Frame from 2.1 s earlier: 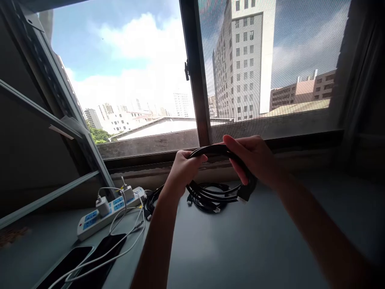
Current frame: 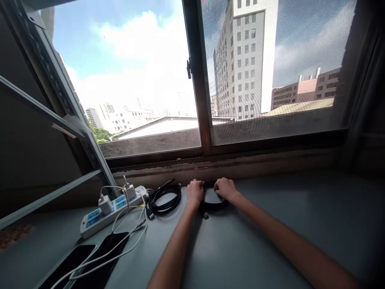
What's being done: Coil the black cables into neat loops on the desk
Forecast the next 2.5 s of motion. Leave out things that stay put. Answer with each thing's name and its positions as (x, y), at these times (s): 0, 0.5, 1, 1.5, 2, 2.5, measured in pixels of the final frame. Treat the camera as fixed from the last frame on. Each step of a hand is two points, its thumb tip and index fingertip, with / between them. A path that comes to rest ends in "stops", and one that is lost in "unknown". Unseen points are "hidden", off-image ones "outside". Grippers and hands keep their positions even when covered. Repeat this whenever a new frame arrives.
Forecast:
left hand: (201, 186)/(204, 184) (201, 186)/(204, 184) (194, 168)/(195, 169) (222, 186)/(212, 174) (232, 202)/(215, 180) unknown
right hand: (214, 188)/(216, 188) (214, 180)/(216, 184) (232, 171)/(233, 175) (225, 175)/(228, 179) (220, 187)/(227, 189) (221, 189)/(225, 185)

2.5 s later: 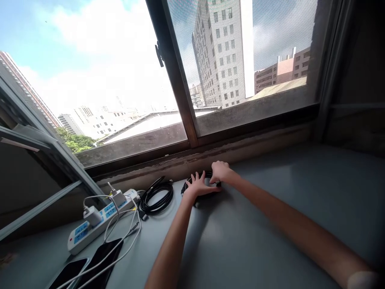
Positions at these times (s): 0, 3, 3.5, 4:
black HDMI cable: (156, 197) (157, 200) (154, 193) (148, 170)

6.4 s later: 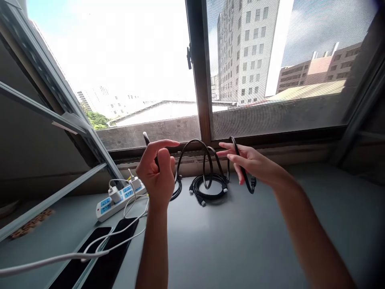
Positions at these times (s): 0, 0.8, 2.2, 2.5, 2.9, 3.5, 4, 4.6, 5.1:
black HDMI cable: (202, 159) (202, 160) (232, 179) (230, 176) (220, 164) (206, 149) (202, 146) (214, 165) (207, 156)
left hand: (165, 152)/(179, 149) (216, 166)/(216, 190) (214, 169)/(191, 129) (221, 168)/(223, 151) (204, 149)/(196, 171) (190, 150)/(180, 179) (188, 151)/(179, 181) (201, 151)/(192, 167) (188, 154)/(178, 176)
right hand: (226, 155)/(219, 143) (216, 154)/(210, 146) (227, 164)/(220, 157) (225, 169)/(220, 159) (225, 157)/(223, 147) (226, 155)/(222, 152) (218, 157)/(218, 153) (228, 153)/(235, 168) (225, 156)/(219, 152)

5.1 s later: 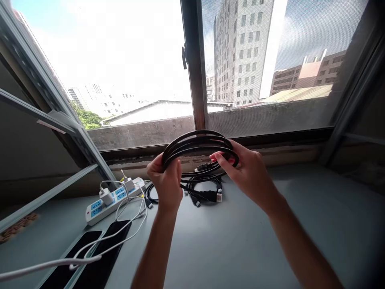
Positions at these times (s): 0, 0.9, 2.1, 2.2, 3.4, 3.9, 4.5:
black HDMI cable: (200, 157) (192, 157) (203, 168) (202, 173) (217, 177) (208, 170) (204, 161)
left hand: (181, 155)/(170, 177) (174, 150)/(167, 176) (192, 153)/(187, 163) (194, 155)/(189, 166) (204, 150)/(200, 170) (197, 143)/(193, 161) (183, 140)/(180, 160)
right hand: (219, 157)/(212, 153) (213, 168)/(217, 168) (211, 152)/(218, 161) (208, 156)/(213, 162) (212, 154)/(207, 149) (213, 154)/(209, 140) (216, 151)/(212, 150)

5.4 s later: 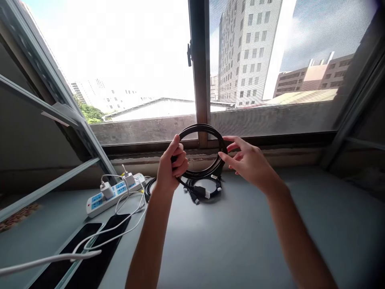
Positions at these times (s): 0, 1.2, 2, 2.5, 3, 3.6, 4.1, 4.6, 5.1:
black HDMI cable: (200, 153) (207, 185) (207, 186) (209, 186) (209, 186) (205, 186) stops
black HDMI cable: (151, 189) (151, 189) (151, 189) (151, 189) (151, 189) (151, 189) (158, 190) (158, 190) (162, 164)
left hand: (177, 135)/(174, 157) (199, 180)/(196, 176) (200, 183)/(196, 180) (200, 184)/(196, 180) unknown
right hand: (219, 154)/(220, 142) (214, 178)/(216, 176) (214, 176)/(211, 170) (212, 176)/(207, 171) (210, 173)/(209, 171) (209, 174)/(210, 171) (235, 142)/(229, 140) (243, 140)/(235, 134) (218, 152)/(214, 151)

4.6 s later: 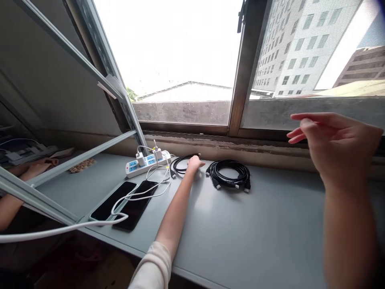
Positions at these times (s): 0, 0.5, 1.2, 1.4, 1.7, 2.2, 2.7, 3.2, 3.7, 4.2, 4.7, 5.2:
black HDMI cable: (185, 165) (202, 140) (246, 137) (267, 141) (294, 116) (307, 141) (274, 133) (296, 124) (312, 115) (310, 148) (303, 169) (294, 150)
left hand: (203, 161)/(200, 160) (199, 125)/(200, 128) (248, 120)/(241, 119) (223, 109)/(217, 109) (199, 104)/(192, 100) (205, 100)/(212, 114) (217, 105)/(216, 153) (211, 130)/(219, 166) (176, 113)/(196, 127) (253, 123)/(249, 150) (268, 138)/(248, 121) (246, 123)/(227, 151)
right hand: (303, 124)/(292, 116) (262, 135)/(257, 135) (248, 152)/(246, 147) (308, 120)/(296, 118) outside (379, 112)/outside (271, 139)/(267, 111) (308, 122)/(295, 113) (375, 113)/(338, 109) (286, 149)/(267, 138) (277, 141)/(272, 132) (288, 135)/(290, 120)

